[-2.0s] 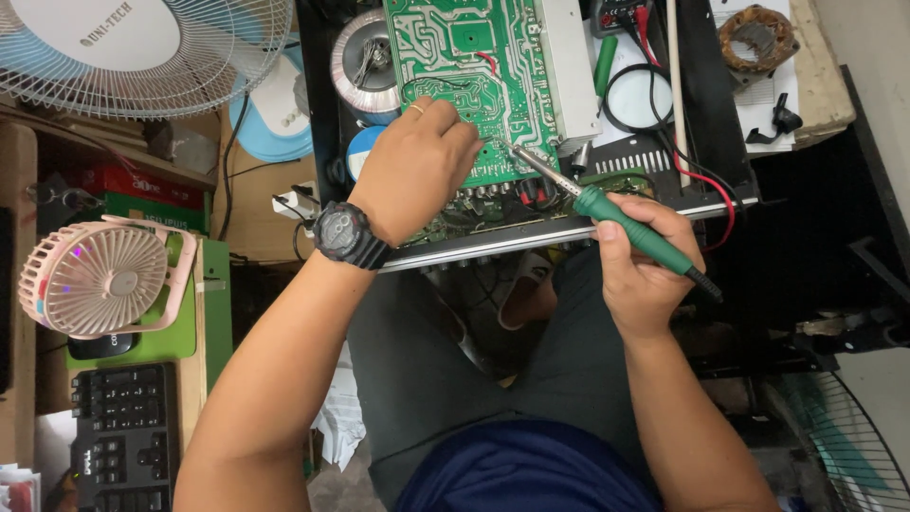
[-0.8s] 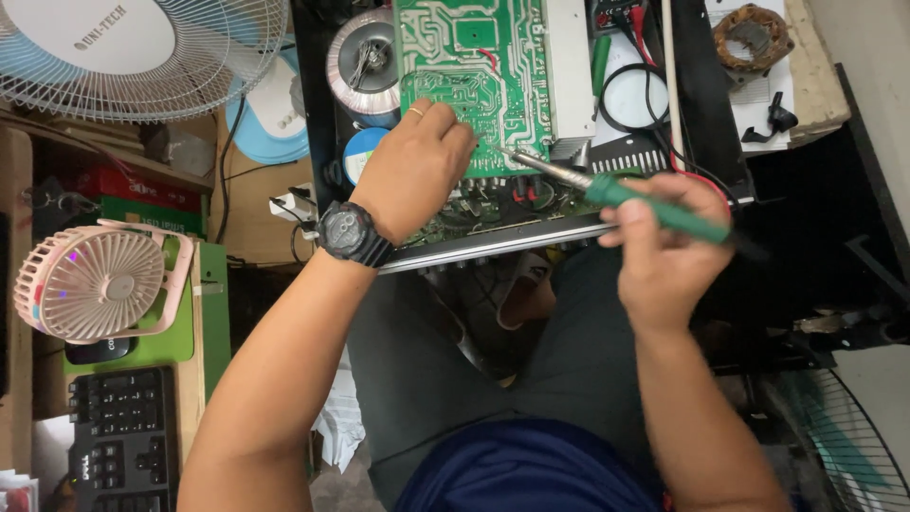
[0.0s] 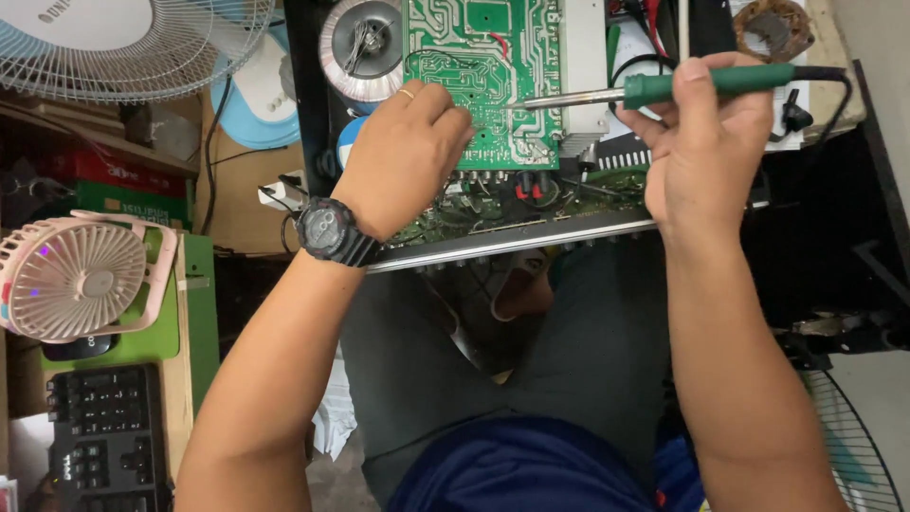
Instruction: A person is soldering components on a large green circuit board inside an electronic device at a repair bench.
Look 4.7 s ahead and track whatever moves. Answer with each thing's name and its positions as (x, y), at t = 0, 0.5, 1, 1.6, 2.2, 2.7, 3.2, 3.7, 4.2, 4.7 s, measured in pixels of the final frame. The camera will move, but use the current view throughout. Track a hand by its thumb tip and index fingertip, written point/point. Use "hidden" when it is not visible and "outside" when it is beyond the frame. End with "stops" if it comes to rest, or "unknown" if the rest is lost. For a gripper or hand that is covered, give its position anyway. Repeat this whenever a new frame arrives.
right hand: (691, 67)/(703, 72) (677, 63)/(688, 73) stops

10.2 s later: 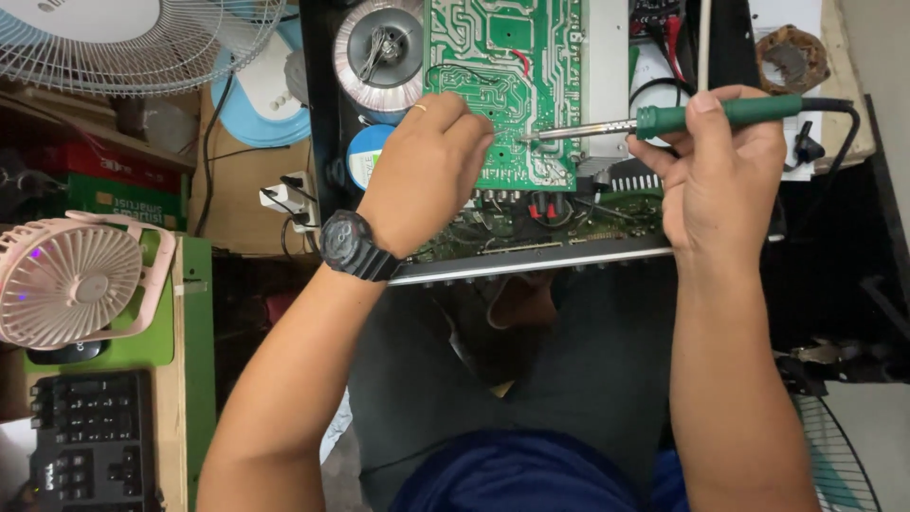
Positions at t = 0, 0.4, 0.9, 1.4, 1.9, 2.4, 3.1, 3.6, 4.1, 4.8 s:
green-handled soldering iron: (658, 121) (660, 121) (660, 120) (661, 119) (659, 121) (656, 122) (655, 122) (657, 121) (673, 119) (654, 79)
thin metal tweezers: hidden hidden hidden hidden hidden hidden (486, 130) (486, 127) (462, 111) (452, 133)
left hand: (488, 136)/(484, 134) (477, 129)/(476, 117) (472, 130)/(472, 121) (475, 131)/(473, 122) (478, 129)/(476, 121) (479, 134)/(476, 127) (480, 133)/(477, 124) (480, 133)/(477, 122) (472, 120)/(464, 96) (459, 128)/(453, 119)
right hand: (699, 96)/(708, 104) (702, 97)/(711, 105) (702, 94)/(716, 104) (702, 96)/(712, 106) (701, 97)/(707, 104) (698, 96)/(704, 105) (698, 97)/(703, 105) (698, 97)/(704, 104) (717, 98)/(720, 107) (682, 51)/(687, 55)

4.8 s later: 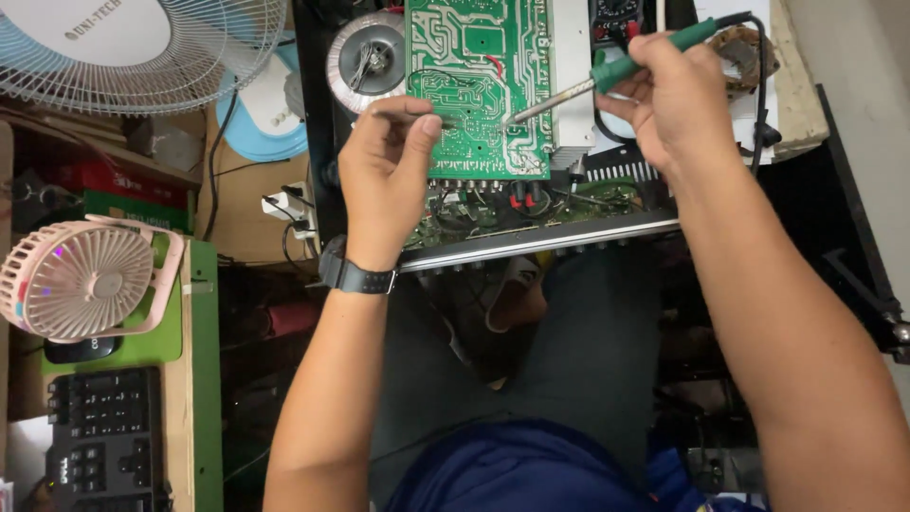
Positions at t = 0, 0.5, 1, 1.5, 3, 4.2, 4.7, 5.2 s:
green-handled soldering iron: (613, 74) (613, 77) (613, 76) (611, 76) (571, 215) (564, 211) stops
thin metal tweezers: (427, 124) (441, 124) (450, 147) (461, 148) (451, 155) (454, 152) (457, 151) (472, 142)
left hand: (433, 119)/(428, 111) (460, 130)/(461, 116) (456, 149)/(459, 126) (466, 152)/(473, 137) (454, 162)/(463, 147) (456, 157)/(466, 143) stops
right hand: (635, 48)/(639, 51) (636, 50)/(643, 53) (637, 47)/(640, 51) (632, 49)/(642, 52) (564, 233)/(596, 232) (568, 219)/(591, 221) stops

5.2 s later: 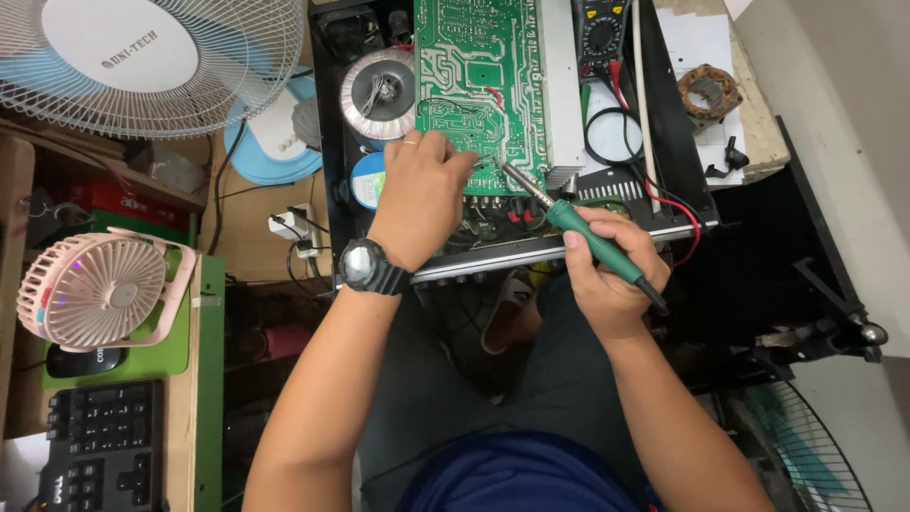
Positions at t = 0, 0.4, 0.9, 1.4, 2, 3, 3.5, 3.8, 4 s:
green-handled soldering iron: (566, 218) (566, 217) (567, 218) (571, 211) (572, 211) (583, 201) (609, 168) (619, 151) (615, 152)
right hand: (569, 226)/(591, 226) (568, 225)/(590, 226) (571, 225)/(593, 225) (578, 217)/(599, 218) (580, 216)/(601, 216) (600, 203)/(615, 206) (639, 164)/(668, 154) (650, 144)/(674, 138) (648, 144)/(673, 136)

